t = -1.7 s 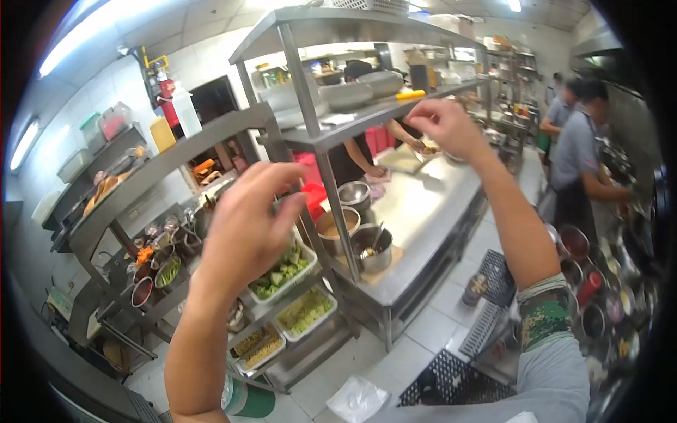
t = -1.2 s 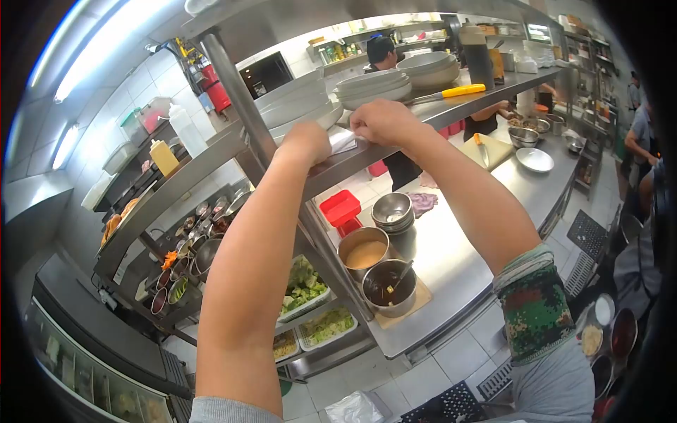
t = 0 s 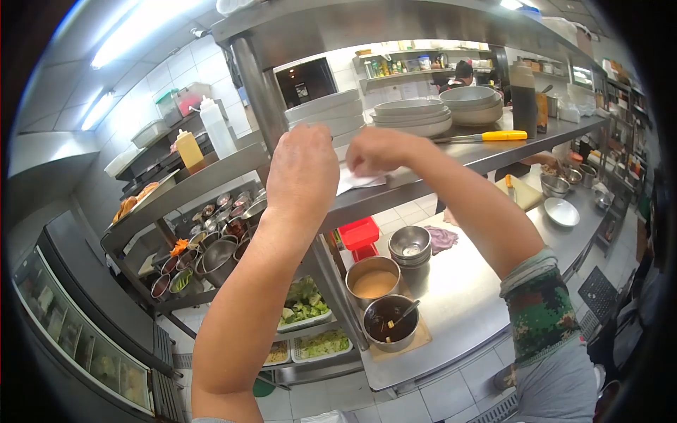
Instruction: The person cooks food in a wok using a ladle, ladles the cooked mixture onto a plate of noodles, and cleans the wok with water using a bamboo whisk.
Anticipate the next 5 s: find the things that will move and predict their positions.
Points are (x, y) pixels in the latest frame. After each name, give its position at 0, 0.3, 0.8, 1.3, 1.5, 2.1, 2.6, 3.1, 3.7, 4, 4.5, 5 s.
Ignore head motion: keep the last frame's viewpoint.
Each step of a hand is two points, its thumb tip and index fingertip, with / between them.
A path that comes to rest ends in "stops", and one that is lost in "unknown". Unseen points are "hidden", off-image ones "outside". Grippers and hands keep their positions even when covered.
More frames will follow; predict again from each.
white paper towel: (358, 179) (339, 163) (430, 123) (453, 197) (462, 245) outside (413, 146) hidden hidden hidden hidden hidden
black pen: hidden (317, 136) hidden hidden hidden (351, 183) (351, 183) hidden hidden hidden hidden hidden
left hand: (320, 148)/(321, 140) (308, 146)/(309, 138) (334, 165)/(335, 165) (349, 179)/(346, 176) (358, 176)/(347, 163) (233, 205)/(231, 166) (278, 364)/(285, 349) unknown
right hand: (363, 166)/(359, 166) (360, 157)/(359, 157) (457, 109)/(444, 108) outside outside outside/(393, 403) (417, 141)/(417, 129) unknown

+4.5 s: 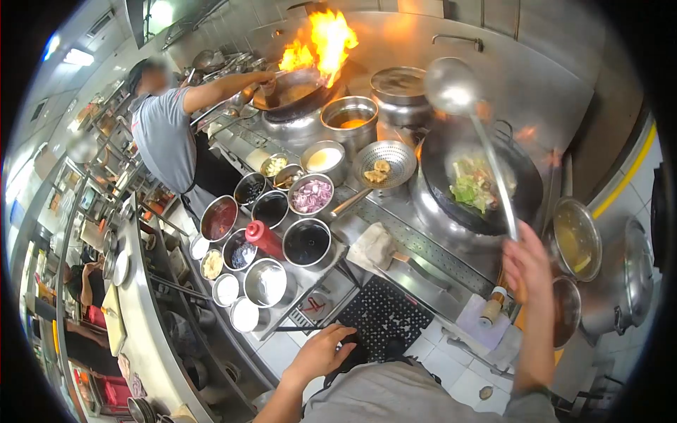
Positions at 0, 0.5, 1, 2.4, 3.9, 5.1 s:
long steel ladle with wooden grip: (487, 153) (423, 92) (416, 97) (350, 160) (353, 179) (354, 186)
left hand: (353, 347)/(352, 331) (282, 361)/(280, 353) (300, 344)/(294, 336) (289, 354)/(305, 345) (301, 352)/(300, 353) (291, 372)/(293, 372)
right hand: (514, 243)/(514, 219) (409, 120)/(412, 120) (408, 102)/(409, 103) (346, 209)/(354, 189) (348, 229)/(355, 207) (346, 234)/(354, 212)

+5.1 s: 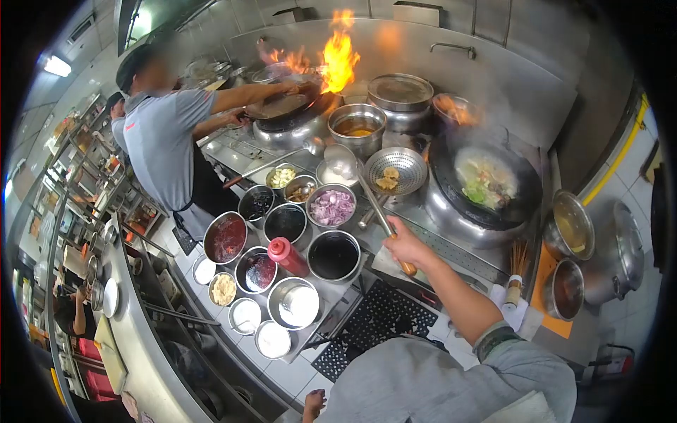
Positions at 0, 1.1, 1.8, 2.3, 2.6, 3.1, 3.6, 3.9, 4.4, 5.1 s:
long steel ladle with wooden grip: (368, 195) (371, 193) (371, 194) (371, 194) (372, 193) (375, 195) (451, 186) (514, 188) (536, 192) (538, 211)
left hand: (323, 390)/(323, 390) (326, 388)/(327, 388) (324, 386)/(325, 388) (324, 386)/(325, 389) (325, 386)/(325, 388) (326, 386)/(326, 386) (340, 372)/(340, 373) (347, 359)/(345, 359) (488, 249)/(486, 237) (502, 221)/(497, 216)
right hand: (384, 243)/(387, 221) (387, 245)/(388, 222) (386, 241)/(385, 223) (386, 241)/(387, 222) (387, 240)/(387, 221) (394, 230)/(390, 218) (486, 225)/(483, 227) (526, 231)/(524, 218) (549, 240)/(548, 226) (564, 264)/(565, 239)

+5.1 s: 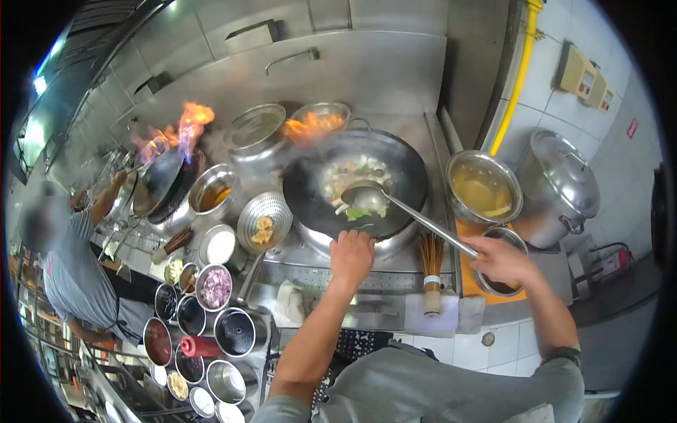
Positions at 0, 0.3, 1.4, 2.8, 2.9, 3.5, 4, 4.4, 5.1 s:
long steel ladle with wooden grip: (413, 216) (387, 204) (409, 194) (380, 214) (385, 212) (381, 204) (346, 193) (235, 262) (265, 235)
left hand: (373, 243)/(365, 240) (350, 313)/(345, 291) (298, 359)/(293, 349) (297, 357)/(293, 348) (294, 358)/(291, 349) (299, 354)/(296, 344) (290, 358)/(286, 349) (273, 368)/(268, 359) (274, 368)/(270, 360)
right hand: (472, 261)/(462, 231) (423, 256)/(423, 235) (429, 252)/(433, 224) (409, 270)/(410, 246) (415, 265)/(414, 241) (412, 258)/(415, 235) (387, 264)/(386, 238) (273, 299)/(269, 280) (330, 275)/(314, 261)

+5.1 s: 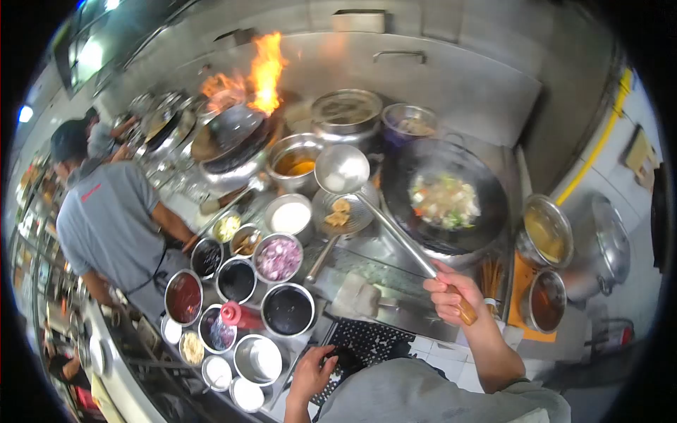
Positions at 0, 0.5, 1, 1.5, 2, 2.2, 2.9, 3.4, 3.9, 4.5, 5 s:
long steel ladle with wooden grip: (385, 220) (482, 220) (494, 231) (483, 231) (498, 228) (495, 222) (492, 223) (486, 214) (492, 245) (514, 220) (524, 219)
perforated steel skimmer: (345, 209) (345, 209) (345, 209) (345, 209) (345, 209) (345, 209) (345, 209) (346, 205) (352, 212) (375, 175) (431, 150)
golden fried food pieces: (338, 214) (338, 214) (338, 214) (338, 214) (338, 214) (338, 214) (338, 214) (340, 211) (347, 221) (368, 177) (441, 135)
left hand: (336, 358)/(331, 349) (371, 350)/(369, 339) (365, 350)/(361, 341) (375, 346)/(373, 336) (349, 346)/(346, 338) (342, 366)/(339, 362) (346, 363)/(341, 356) (330, 266)/(326, 250) (349, 268)/(348, 269) (364, 277)/(364, 260) (398, 220)/(398, 185)
right hand: (443, 274)/(430, 258) (494, 275)/(496, 255) (512, 286)/(513, 267) (501, 291)/(501, 268) (519, 285)/(521, 259) (503, 275)/(509, 252) (497, 277)/(503, 255) (494, 265)/(498, 242) (540, 299)/(533, 276) (523, 275)/(528, 251) (541, 287)/(545, 259)

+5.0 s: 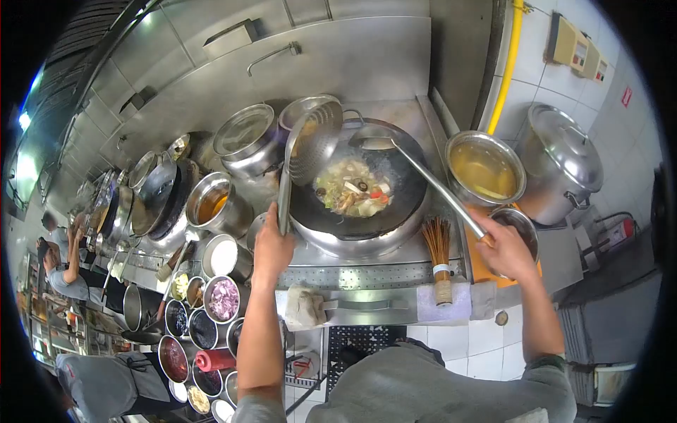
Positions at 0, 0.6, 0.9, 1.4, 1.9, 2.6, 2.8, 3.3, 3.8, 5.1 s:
long steel ladle with wooden grip: (428, 178) (410, 194) (416, 193) (427, 218) (432, 214) (413, 202) (422, 200) (520, 192) (534, 213) (433, 225)
black wok: (358, 180) (358, 180) (358, 180) (354, 178) (355, 199) (355, 180) (353, 195) (354, 179) stops
perforated steel skimmer: (314, 143) (251, 225) (265, 234) stops
golden fried food pieces: (308, 128) (350, 202) (350, 202) (350, 202) hidden hidden hidden hidden hidden hidden
left hand: (286, 236)/(272, 203) (260, 297)/(256, 288) (263, 293)/(268, 291) (370, 250)/(364, 245) (369, 291)/(363, 287) (367, 256)/(361, 255) (362, 281)/(359, 279) (358, 263)/(347, 239) (336, 307)/(331, 290) (354, 360)/(353, 351)
right hand: (481, 245)/(474, 212) (450, 263)/(449, 235) (489, 251)/(480, 221) (504, 254)/(488, 229) (500, 238)/(484, 214) (486, 231)/(468, 209) (482, 264)/(473, 238) (521, 255)/(523, 234) (533, 270)/(537, 251) (458, 293)/(456, 269)

